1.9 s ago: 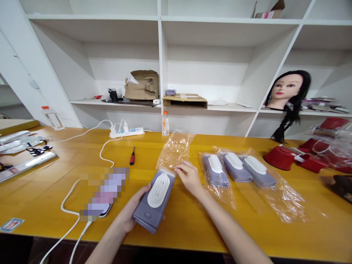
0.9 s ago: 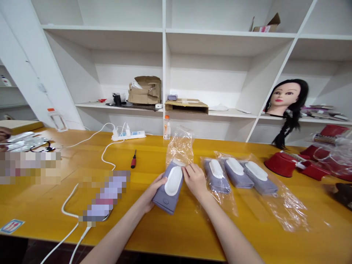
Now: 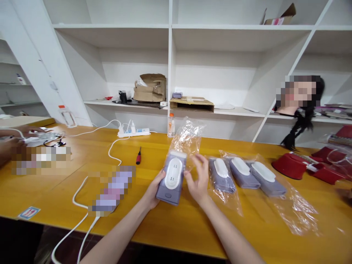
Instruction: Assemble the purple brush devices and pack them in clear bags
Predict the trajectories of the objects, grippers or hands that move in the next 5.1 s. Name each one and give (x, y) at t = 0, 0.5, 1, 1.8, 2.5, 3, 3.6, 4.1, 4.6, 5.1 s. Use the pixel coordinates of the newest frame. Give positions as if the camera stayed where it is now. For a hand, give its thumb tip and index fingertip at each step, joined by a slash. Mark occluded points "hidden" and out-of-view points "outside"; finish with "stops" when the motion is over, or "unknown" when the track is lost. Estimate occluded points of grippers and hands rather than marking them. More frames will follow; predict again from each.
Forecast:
purple brush device body: (172, 178) (182, 177) (182, 175) (176, 161) (177, 168) (182, 170) (183, 168) (180, 164) (178, 159) (170, 156)
clear plastic bag: (187, 138) (197, 135) (193, 146) (179, 162) (176, 178) (182, 183) (183, 185) (178, 187) (178, 184) (173, 176)
white oval brush head: (173, 174) (183, 172) (185, 168) (179, 153) (178, 158) (182, 162) (183, 161) (180, 157) (178, 153) (169, 149)
left hand: (167, 171)/(172, 167) (174, 168)/(183, 168) (175, 172)/(180, 163) (174, 172)/(169, 154) (176, 170)/(173, 158) (178, 180)/(177, 165) unknown
right hand: (186, 170)/(189, 158) (198, 155)/(192, 155) (190, 160)/(188, 161) (183, 168)/(179, 171) (187, 165)/(180, 167) (188, 168)/(185, 167) (190, 167)/(191, 162) (188, 168)/(189, 162) (186, 164)/(189, 157) (195, 178)/(187, 182)

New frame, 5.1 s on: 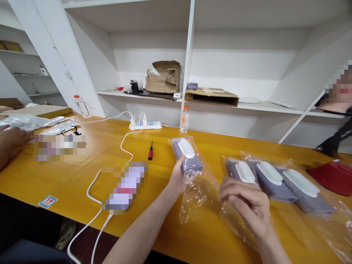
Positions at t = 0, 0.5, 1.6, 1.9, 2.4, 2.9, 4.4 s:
purple brush device body: (187, 156) (181, 150) (197, 171) (202, 176) (223, 162) (211, 166) (196, 172)
clear plastic bag: (193, 182) (190, 167) (179, 145) (179, 155) (178, 152) (175, 150) (175, 150)
white oval brush head: (186, 148) (181, 142) (197, 166) (199, 171) (229, 154) (212, 159) (197, 169)
left hand: (184, 155)/(192, 155) (179, 151)/(189, 150) (180, 152)/(166, 145) (188, 159)/(184, 153) (186, 162)/(184, 153) (191, 162)/(192, 159) (188, 161)/(201, 161)
right hand: (228, 195)/(218, 198) (203, 192)/(199, 199) (209, 177)/(210, 177) (214, 175)/(215, 175) (245, 168)/(243, 166) (221, 174)/(223, 173) (210, 180)/(196, 189)

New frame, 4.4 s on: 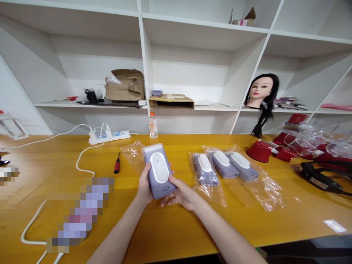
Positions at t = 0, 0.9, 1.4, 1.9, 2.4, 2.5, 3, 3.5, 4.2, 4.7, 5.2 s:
purple brush device body: (159, 171) (159, 171) (158, 179) (165, 199) (150, 176) (142, 168) (150, 170) (165, 191) (165, 201) stops
white oval brush head: (159, 167) (158, 166) (161, 175) (169, 195) (150, 172) (138, 163) (149, 165) (169, 186) (168, 195) (166, 197) (166, 192)
translucent pink cap: (153, 148) (151, 149) (165, 153) (184, 171) (179, 165) (178, 164) hidden hidden hidden hidden hidden
small white lint roller: hidden hidden hidden hidden (159, 148) (143, 143) (150, 147) (175, 163) (176, 169) (179, 174) (183, 164)
left hand: (150, 163)/(164, 159) (149, 163)/(164, 161) (157, 167)/(170, 173) (168, 177)/(178, 196) (144, 161)/(164, 166) (134, 156)/(154, 154) (142, 158)/(159, 157) (166, 171)/(179, 184) (168, 176)/(181, 189) (167, 177)/(179, 193) (166, 173)/(178, 184)
right hand: (170, 174)/(161, 186) (162, 198)/(161, 188) (174, 189)/(169, 182) (178, 164)/(173, 169) unknown

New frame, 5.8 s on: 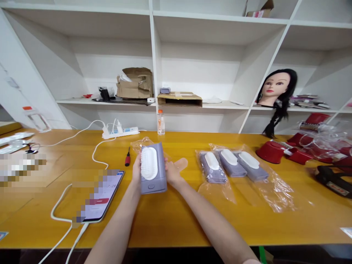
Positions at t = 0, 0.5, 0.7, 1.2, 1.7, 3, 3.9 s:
purple brush device body: (153, 168) (165, 174) (169, 177) (171, 177) (165, 168) (154, 165) (158, 160)
white oval brush head: (149, 163) (167, 167) (175, 168) (176, 168) (169, 164) (161, 160) (171, 151)
right hand: (163, 168)/(161, 167) (185, 156)/(183, 155) (175, 163)/(178, 155) (175, 156)/(176, 159) (169, 156)/(170, 158) (166, 152)/(161, 155) (172, 151)/(170, 151)

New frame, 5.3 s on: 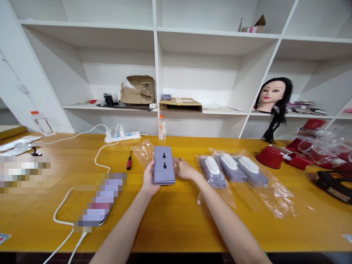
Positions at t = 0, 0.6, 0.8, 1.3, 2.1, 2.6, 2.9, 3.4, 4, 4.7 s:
purple brush device body: (163, 164) (168, 166) (170, 167) (170, 167) (168, 168) (165, 167) (167, 169) (163, 166) (158, 163) (139, 157)
purple end cap: (164, 178) (171, 184) (172, 185) (174, 185) (173, 186) (171, 188) (173, 188) (171, 181) (170, 177) (182, 176)
left hand: (157, 159)/(166, 157) (160, 164)/(169, 161) (161, 165)/(172, 163) (171, 168)/(170, 166) (167, 161)/(168, 163) (163, 159)/(168, 164) (163, 159)/(166, 159) (168, 162)/(167, 159) (163, 160)/(165, 157) (144, 153)/(142, 151)
right hand: (175, 170)/(173, 162) (172, 186)/(170, 179) (171, 189)/(170, 185) (172, 189)/(173, 184) (170, 191)/(169, 183) (168, 193)/(167, 184) (175, 183)/(168, 180) (163, 191)/(167, 171) (164, 188)/(169, 165) (174, 188)/(179, 174)

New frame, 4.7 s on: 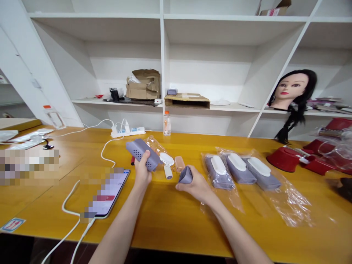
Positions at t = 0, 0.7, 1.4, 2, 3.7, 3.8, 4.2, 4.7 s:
purple brush device body: (142, 154) (152, 160) (158, 162) (153, 167) stops
purple end cap: (186, 176) (193, 166) (191, 169) stops
purple device with white brush: (219, 171) (219, 171) (219, 171) (219, 171) (230, 170) (223, 171) (190, 175) (272, 191)
clear plastic bag: (222, 183) (222, 183) (222, 183) (222, 183) (238, 187) (230, 185) (194, 177) (197, 168)
left hand: (147, 151)/(145, 149) (160, 158)/(142, 150) (167, 163)/(162, 154) (193, 197)/(198, 190) (197, 198)/(201, 190) (197, 192)/(200, 179) (170, 154)/(175, 153) (182, 146)/(184, 147)
right hand: (177, 188)/(183, 174) (183, 166)/(192, 160) (194, 171)/(197, 164) (229, 203)/(215, 183) (233, 180)/(239, 178) unknown

